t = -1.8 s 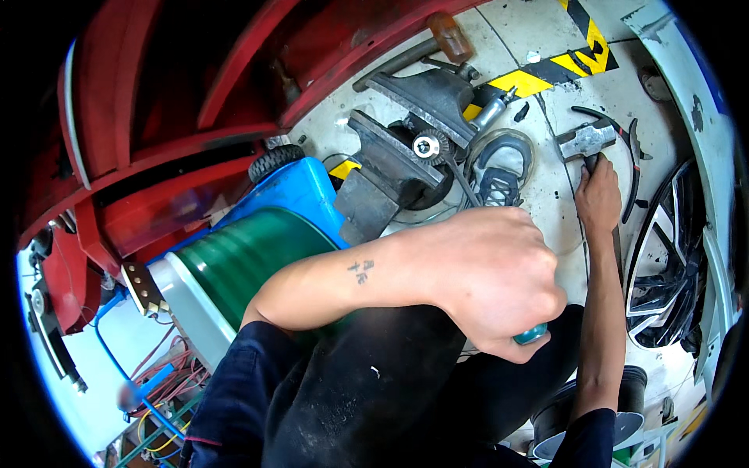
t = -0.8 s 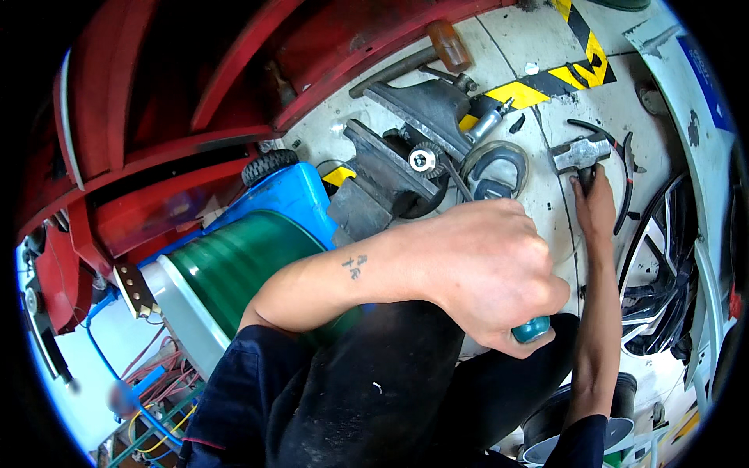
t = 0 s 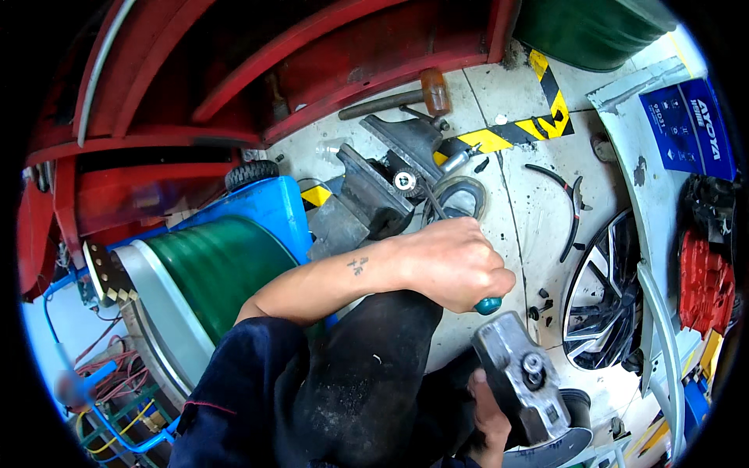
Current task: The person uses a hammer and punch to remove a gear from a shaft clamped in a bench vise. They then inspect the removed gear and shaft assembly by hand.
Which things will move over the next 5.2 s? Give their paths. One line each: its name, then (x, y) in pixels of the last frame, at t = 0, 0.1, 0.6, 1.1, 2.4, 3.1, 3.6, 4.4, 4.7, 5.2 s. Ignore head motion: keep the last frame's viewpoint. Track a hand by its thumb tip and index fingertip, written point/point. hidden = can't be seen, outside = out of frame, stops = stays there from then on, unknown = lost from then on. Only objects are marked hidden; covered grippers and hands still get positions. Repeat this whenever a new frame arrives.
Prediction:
steel-headed club hammer: (521, 380) (552, 400) (560, 400) (568, 382) (571, 329) (621, 303) (603, 288) (640, 249) (626, 247) (588, 357)
green-handled screwdriver: (487, 304) (483, 299) (491, 278) (492, 279) (498, 239) (453, 107) (513, 255) (524, 199) (536, 201) (540, 205)
left hand: (474, 287)/(481, 285) (470, 285)/(478, 283) (483, 267)/(485, 261) (479, 269)/(485, 263) (486, 238)/(487, 225) (482, 131)/(465, 125) (493, 249)/(494, 232) (514, 213)/(503, 190) (525, 216)/(512, 195) (525, 212)/(515, 198)
right hand: (474, 377)/(495, 357) (501, 396)/(526, 371) (514, 381)/(517, 366) (512, 379)/(530, 348) (519, 331)/(538, 312) (562, 310)/(571, 298) (554, 295)/(556, 293) (585, 255)/(589, 254) (567, 270)/(584, 256) unknown

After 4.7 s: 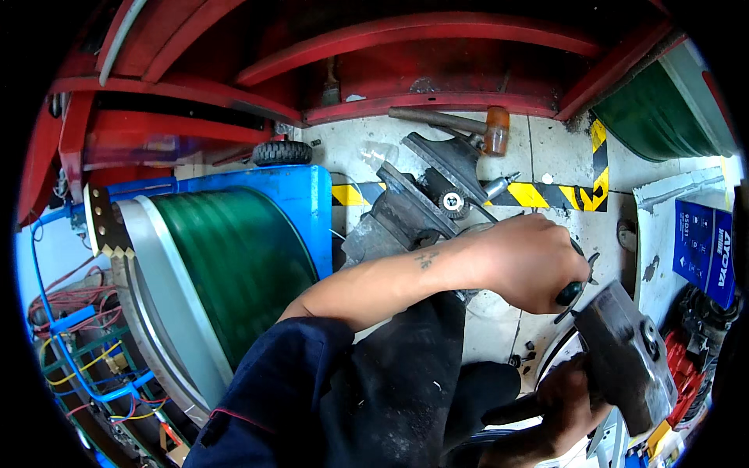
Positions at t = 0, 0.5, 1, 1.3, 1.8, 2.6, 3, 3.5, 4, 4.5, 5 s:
steel-headed club hammer: (623, 357) (567, 431) (611, 392) (601, 379) (630, 384) (600, 367) (594, 364) (594, 362) (593, 360) (578, 377) (562, 380)
green-handled screwdriver: (569, 292) (570, 297) (567, 316) (552, 292) (548, 348) (519, 332) (522, 334) (524, 321) (529, 320) (537, 312) (529, 309)
left hand: (554, 302)/(551, 281) (556, 298)/(553, 284) (548, 304)/(554, 293) (535, 289)/(538, 271) (530, 330)/(536, 316) (504, 338)/(535, 310) (514, 328)/(522, 305) (516, 325)/(529, 295) (521, 320)/(531, 296) (542, 305)/(544, 286) (533, 295)/(527, 286)

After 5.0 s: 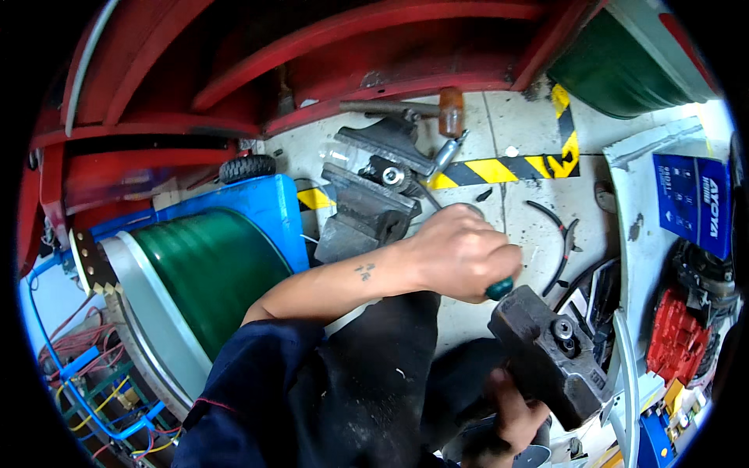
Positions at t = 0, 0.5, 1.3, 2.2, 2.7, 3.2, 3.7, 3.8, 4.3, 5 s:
steel-headed club hammer: (548, 357) (537, 365) (548, 354) (620, 386) (517, 270) (534, 253) stops
green-handled screwdriver: (499, 288) (498, 283) (486, 273) (483, 317) (477, 281) (478, 214) (483, 211) (485, 210) (490, 207) (490, 207)
silver air drill with geared chuck: (420, 171) (420, 171) (420, 171) (420, 171) (420, 171) (420, 171) (411, 174) (415, 172) (392, 182) (394, 183)
left hand: (502, 272)/(492, 264) (487, 273)/(489, 270) (478, 262)/(478, 258) (483, 309)/(482, 303) (471, 303)/(488, 274) (481, 226)/(484, 201) (464, 241)/(466, 230) (443, 226)/(448, 206) (344, 143)/(337, 122) (380, 196)/(351, 152)
right hand: (500, 370)/(521, 355) (503, 371)/(497, 373) (509, 362)/(513, 359) (570, 365)/(570, 355) (515, 292)/(527, 282) (535, 268)/(544, 258) (464, 164)/(460, 165) (470, 167)/(466, 169) (450, 202)/(448, 192) (462, 189)/(453, 174)

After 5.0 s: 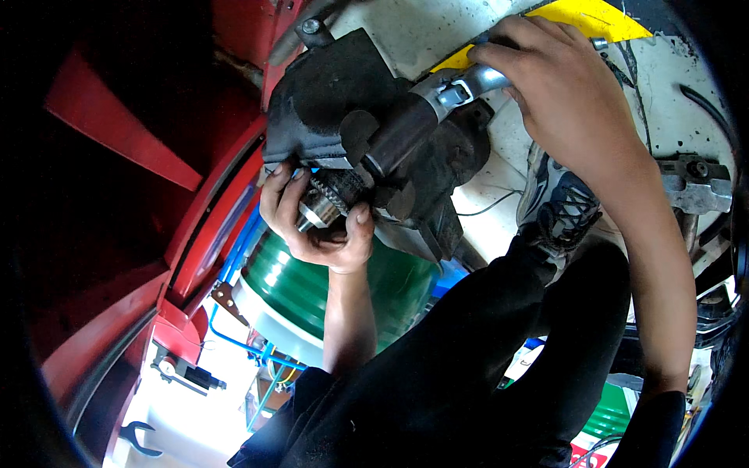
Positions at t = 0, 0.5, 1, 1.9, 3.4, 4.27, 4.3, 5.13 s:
green-handled screwdriver: (597, 136) (597, 136) (597, 136) (597, 136) (597, 136) (597, 136) (597, 136) (585, 207)
grey bench vise: (369, 146) (369, 146) (369, 146) (369, 146) (352, 135) (387, 112) (396, 110) (463, 130)
silver air drill with geared chuck: (410, 123) (409, 125) (406, 127) (406, 125) (412, 119) (495, 128) (499, 128) (512, 174)
left hand: (372, 204)/(295, 176) (373, 212)/(299, 175) (365, 213)/(297, 176) (366, 213)/(296, 177) (314, 257)/(307, 169) (421, 229)/(386, 197) (427, 231)/(393, 200) (365, 322)/(377, 171)
right hand: (540, 72)/(507, 45) (552, 71)/(518, 41) (550, 76)/(518, 43) (546, 68)/(511, 31) (410, 221)/(417, 191) (508, 251)/(528, 218) (532, 243)/(555, 207) (597, 236)/(610, 200)

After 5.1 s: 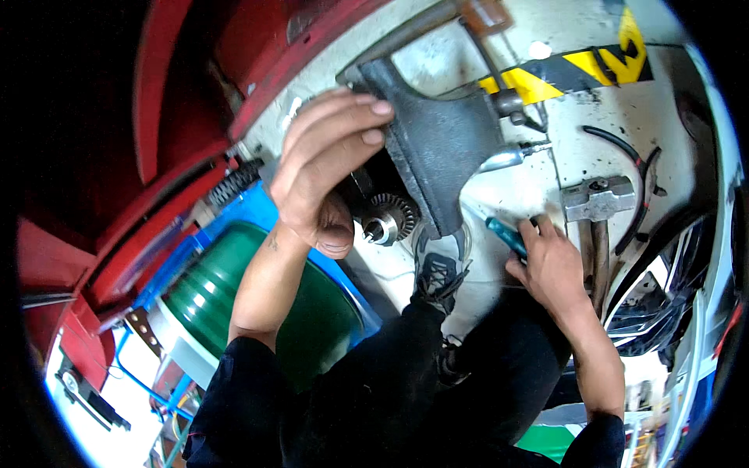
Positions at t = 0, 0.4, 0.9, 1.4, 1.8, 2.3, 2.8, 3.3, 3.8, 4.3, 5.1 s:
steel-headed club hammer: (598, 202) (598, 202) (598, 202) (600, 196) (600, 195) (597, 203) (598, 200) (608, 191) hidden (619, 432) (618, 396)
green-handled screwdriver: (504, 234) (562, 341) (557, 381) (586, 363) (573, 384) (531, 416) (527, 412) (563, 399) (580, 370) (574, 361) (548, 340)
grey bench vise: (415, 152) (390, 143) (338, 157) stops
silver air drill with geared chuck: (451, 181) (451, 195) (436, 194) stops
left hand: (338, 266)/(374, 136) (333, 180)/(346, 84) (562, 387)/(598, 359) (588, 363)/(600, 330) (579, 401)/(600, 361) (555, 411)/(571, 408) (553, 412)/(563, 402) (573, 379)/(581, 370) (576, 321)/(561, 336) (573, 317)/(562, 331) (552, 301)/(539, 316)
right hand: (517, 263)/(526, 231) (552, 344)/(586, 322) (608, 374)/(618, 344) (617, 241)/(608, 256) (617, 238)/(605, 242) (610, 241)/(602, 250) (606, 244)/(610, 238) (600, 228)/(602, 222) (695, 390)/(694, 372) (571, 439)/(584, 407) (573, 415)/(596, 370)

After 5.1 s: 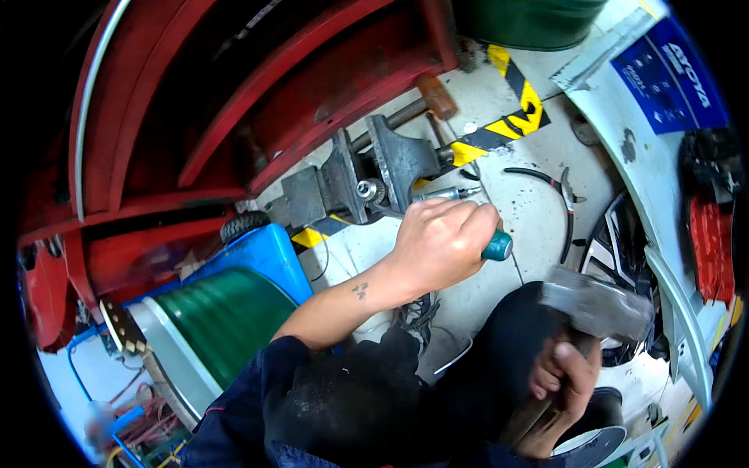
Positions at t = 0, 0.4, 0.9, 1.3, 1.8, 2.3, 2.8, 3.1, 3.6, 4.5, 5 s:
steel-headed club hammer: (594, 308) (652, 340) (585, 308) hidden (612, 353) (645, 460) (590, 366) (576, 356) (570, 346) (531, 350) (565, 405)
green-handled screwdriver: (496, 245) (501, 254) (501, 265) (506, 277) (486, 271) (501, 280) (465, 292) (458, 280) (439, 295) (447, 265) (451, 274)
left hand: (491, 228)/(483, 229) (493, 237)/(487, 237) (486, 247)/(484, 245) (490, 252)/(487, 251) (469, 251)/(468, 248) (481, 253)/(477, 255) (455, 272)/(452, 264) (445, 264)/(444, 257) (441, 275)/(430, 268) (441, 260)/(434, 255) (436, 259)/(423, 254)
right hand: (563, 344)/(568, 313) (621, 363)/(623, 332) (537, 338)/(544, 314) outside (564, 386)/(558, 376) (495, 428)/(511, 405) (541, 394)/(544, 352) (528, 383)/(533, 348) (520, 372)/(524, 351) (488, 371)/(500, 344) (471, 403)/(482, 369)

